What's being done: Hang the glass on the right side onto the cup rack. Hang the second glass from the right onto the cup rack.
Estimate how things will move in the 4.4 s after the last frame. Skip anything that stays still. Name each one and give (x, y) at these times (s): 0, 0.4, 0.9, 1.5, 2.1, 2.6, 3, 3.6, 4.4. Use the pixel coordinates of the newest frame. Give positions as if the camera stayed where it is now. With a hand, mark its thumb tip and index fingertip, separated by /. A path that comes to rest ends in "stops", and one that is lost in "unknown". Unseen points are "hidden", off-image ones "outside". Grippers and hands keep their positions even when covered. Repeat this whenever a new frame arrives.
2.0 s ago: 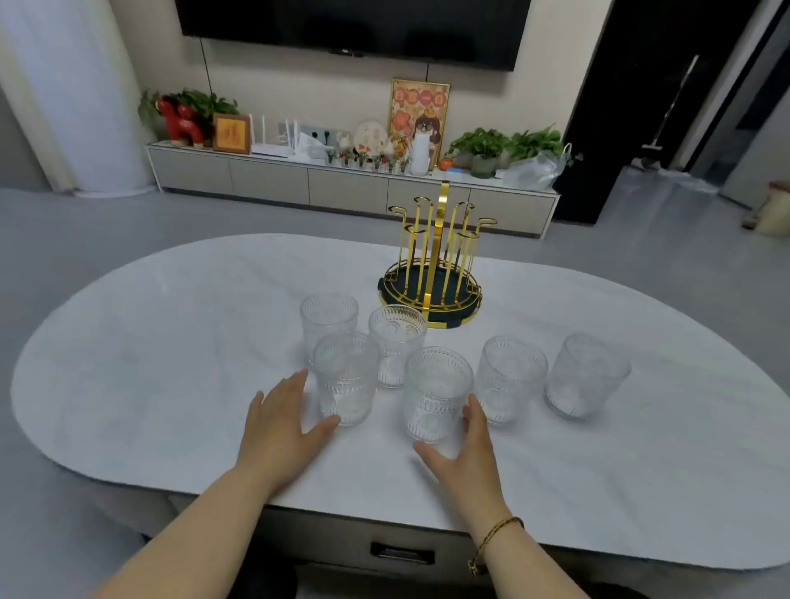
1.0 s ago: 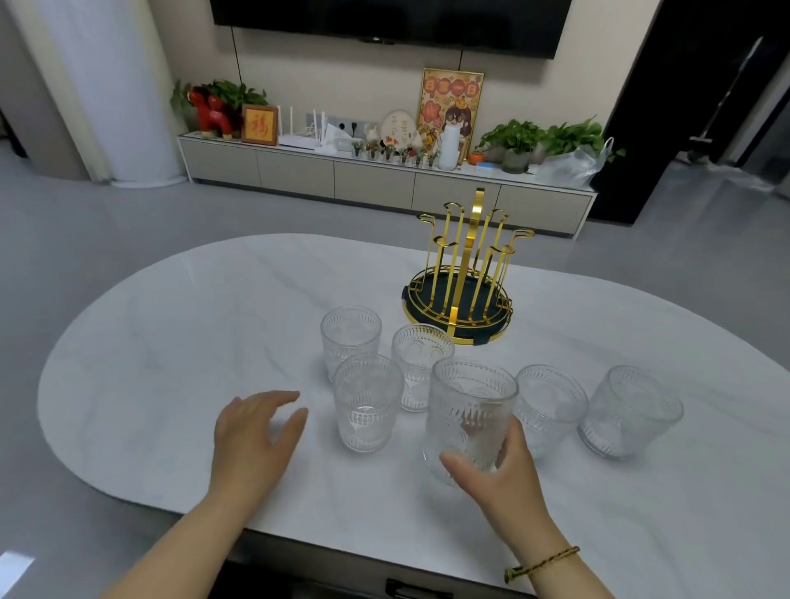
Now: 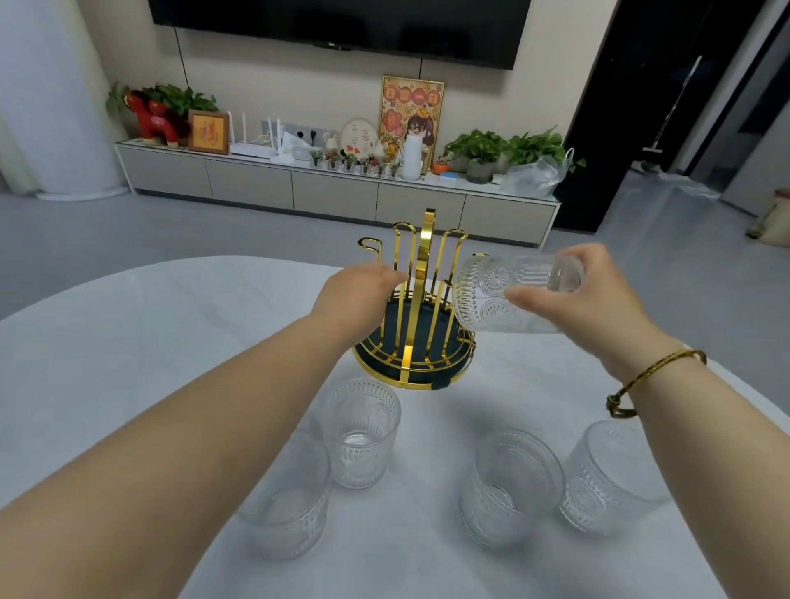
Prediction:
ribbed clear glass: (516, 294) (473, 290) (435, 325) (438, 334) (451, 347) stops
ribbed clear glass: (511, 488) (511, 488) (511, 488) (511, 488) (511, 488) (512, 486) (501, 468) (538, 434) (579, 304)
gold cup rack with dark base: (416, 311) (401, 328) (402, 328) stops
left hand: (374, 294)/(404, 266) (347, 308)/(388, 282) (359, 319)/(385, 285) (373, 325)/(385, 285) (429, 411)/(448, 359) (434, 546)/(437, 495) (434, 544)/(439, 494) (443, 428)/(457, 407) (417, 242)/(411, 237)
right hand: (502, 284)/(550, 255) (457, 283)/(490, 221) (414, 323)/(430, 260) (417, 324)/(432, 268) (535, 446)/(548, 406) (483, 533)/(521, 467) (457, 507)/(509, 460) (505, 470)/(552, 423) (569, 301)/(613, 255)

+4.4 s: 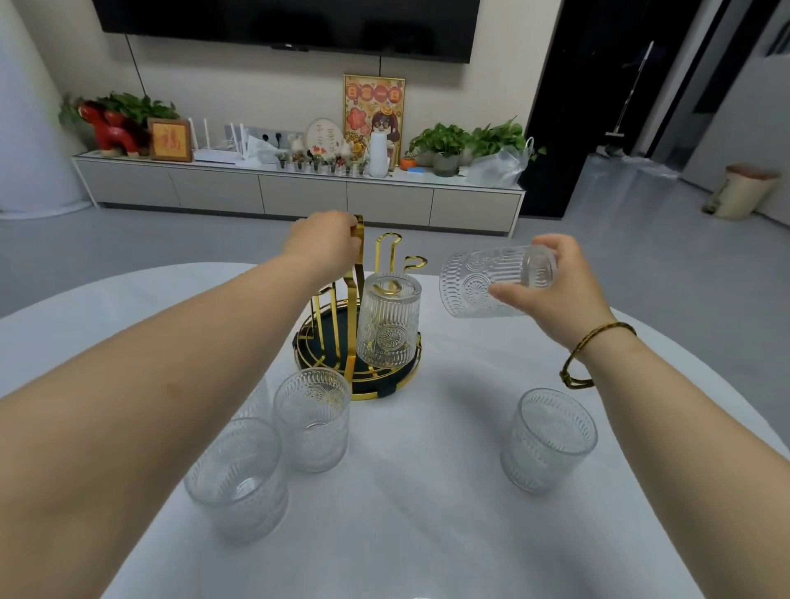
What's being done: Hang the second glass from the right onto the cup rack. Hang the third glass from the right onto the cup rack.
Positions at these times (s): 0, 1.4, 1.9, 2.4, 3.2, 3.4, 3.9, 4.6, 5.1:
ribbed clear glass: (496, 282) (426, 304) (427, 307) (437, 323) stops
ribbed clear glass: (547, 441) (547, 441) (547, 441) (547, 441) (542, 434) (546, 423) (581, 338) (504, 259) (473, 292)
gold cup rack with dark base: (357, 317) (366, 327) (367, 327) (370, 326) (374, 327) (373, 327) (389, 324) (413, 325) (410, 326)
left hand: (355, 236)/(351, 231) (361, 240)/(365, 211) (360, 241)/(363, 210) (363, 261)/(362, 212) (360, 256)/(358, 209) (362, 249)/(361, 215) (372, 241)/(387, 214) (413, 248)/(430, 209) (409, 252)/(430, 210)
right hand: (487, 280)/(526, 236) (406, 306)/(408, 251) (407, 305)/(410, 247) (525, 393)/(553, 335) (500, 463)/(548, 430) (505, 457)/(549, 423) (559, 363)/(608, 332) (492, 258)/(515, 206) (459, 287)/(463, 243)

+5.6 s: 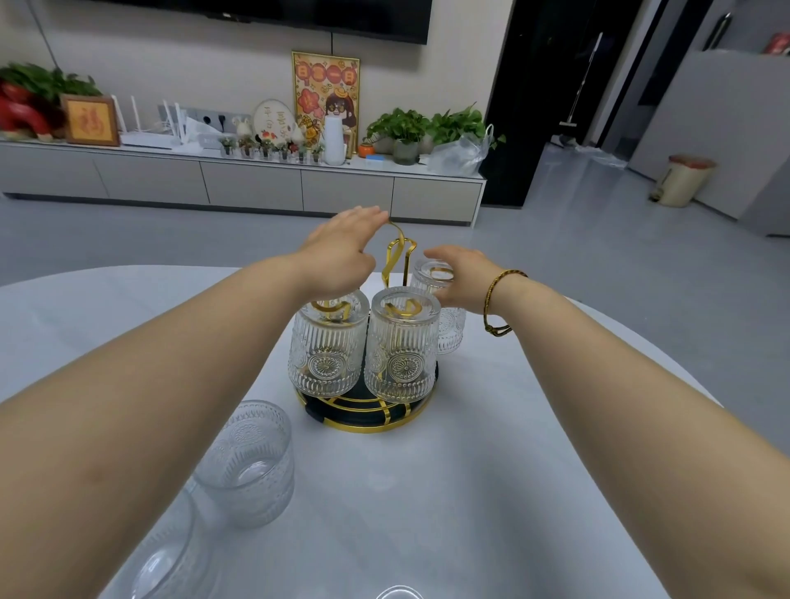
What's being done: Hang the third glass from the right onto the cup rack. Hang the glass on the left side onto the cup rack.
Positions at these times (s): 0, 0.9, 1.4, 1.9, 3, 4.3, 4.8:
ribbed clear glass: (438, 304) (429, 324) stops
ribbed clear glass: (163, 552) (163, 552) (158, 554) (164, 568) (510, 226) (394, 278) (399, 280)
gold cup rack with dark base: (368, 338) (368, 331) (368, 331) (368, 331) (365, 334) (355, 357) (354, 356)
left hand: (361, 252)/(387, 200) outside/(36, 442) (12, 594)/(21, 545) outside/(11, 551) (337, 226)/(347, 215) (331, 240)/(350, 237) (329, 238)/(350, 226)
right hand: (419, 296)/(422, 247) (275, 521)/(287, 503) outside/(195, 501) outside/(172, 559) (497, 215)/(548, 183) (384, 286)/(392, 229) (383, 287)/(390, 237)

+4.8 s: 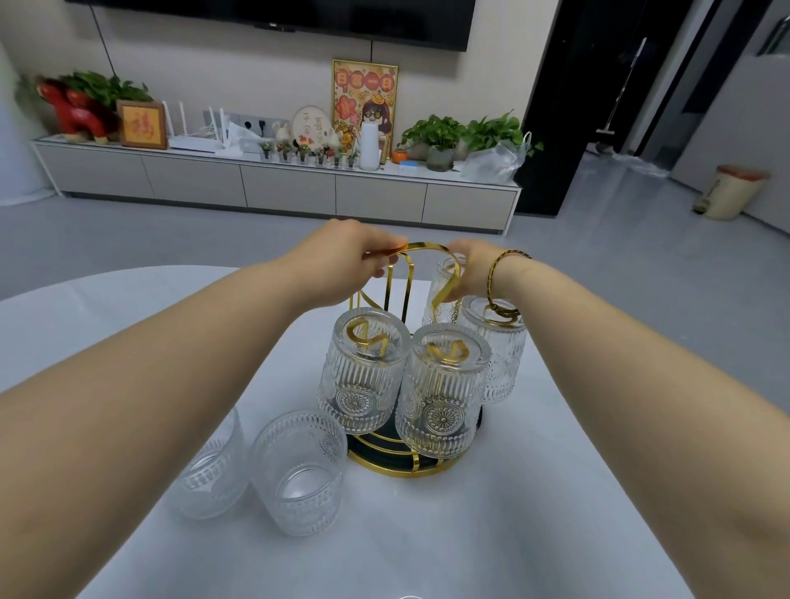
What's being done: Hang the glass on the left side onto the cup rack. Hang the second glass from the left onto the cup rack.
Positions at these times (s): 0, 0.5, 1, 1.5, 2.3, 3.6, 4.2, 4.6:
ribbed clear glass: (300, 472) (300, 472) (300, 472) (311, 460) (374, 500) (424, 209) (407, 286) (405, 285)
left hand: (389, 248)/(408, 237) (320, 294)/(343, 275) (146, 582)/(180, 551) outside/(171, 597) outside/(222, 588) (370, 268)/(388, 239) (368, 283)/(389, 249) (371, 280)/(390, 246)
right hand: (434, 298)/(440, 248) (478, 291)/(491, 252) (361, 506)/(375, 475) (259, 526)/(335, 446) (350, 581)/(394, 505) (416, 204)/(432, 148) (386, 283)/(374, 238) (384, 280)/(369, 241)

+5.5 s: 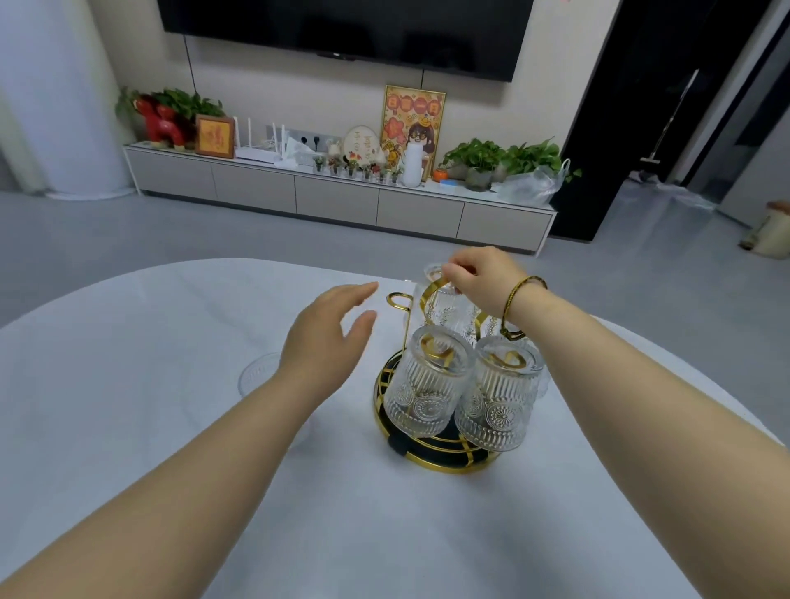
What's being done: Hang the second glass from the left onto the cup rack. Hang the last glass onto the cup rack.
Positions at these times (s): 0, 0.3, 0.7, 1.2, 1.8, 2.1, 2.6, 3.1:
ribbed clear glass: (265, 383) (265, 383) (275, 402) (270, 388) (318, 313) (338, 272) (382, 280) (387, 321)
left hand: (370, 305)/(375, 277) (281, 411)/(258, 376) (314, 441)/(232, 384) (303, 419)/(249, 390) (288, 350)/(304, 282) (314, 294)/(334, 230) (374, 289)/(404, 236) (388, 328)/(408, 275)
right hand: (440, 266)/(449, 293) (421, 272)/(435, 299) (425, 271)/(432, 293) (428, 273)/(430, 290) (429, 276)/(421, 275) stops

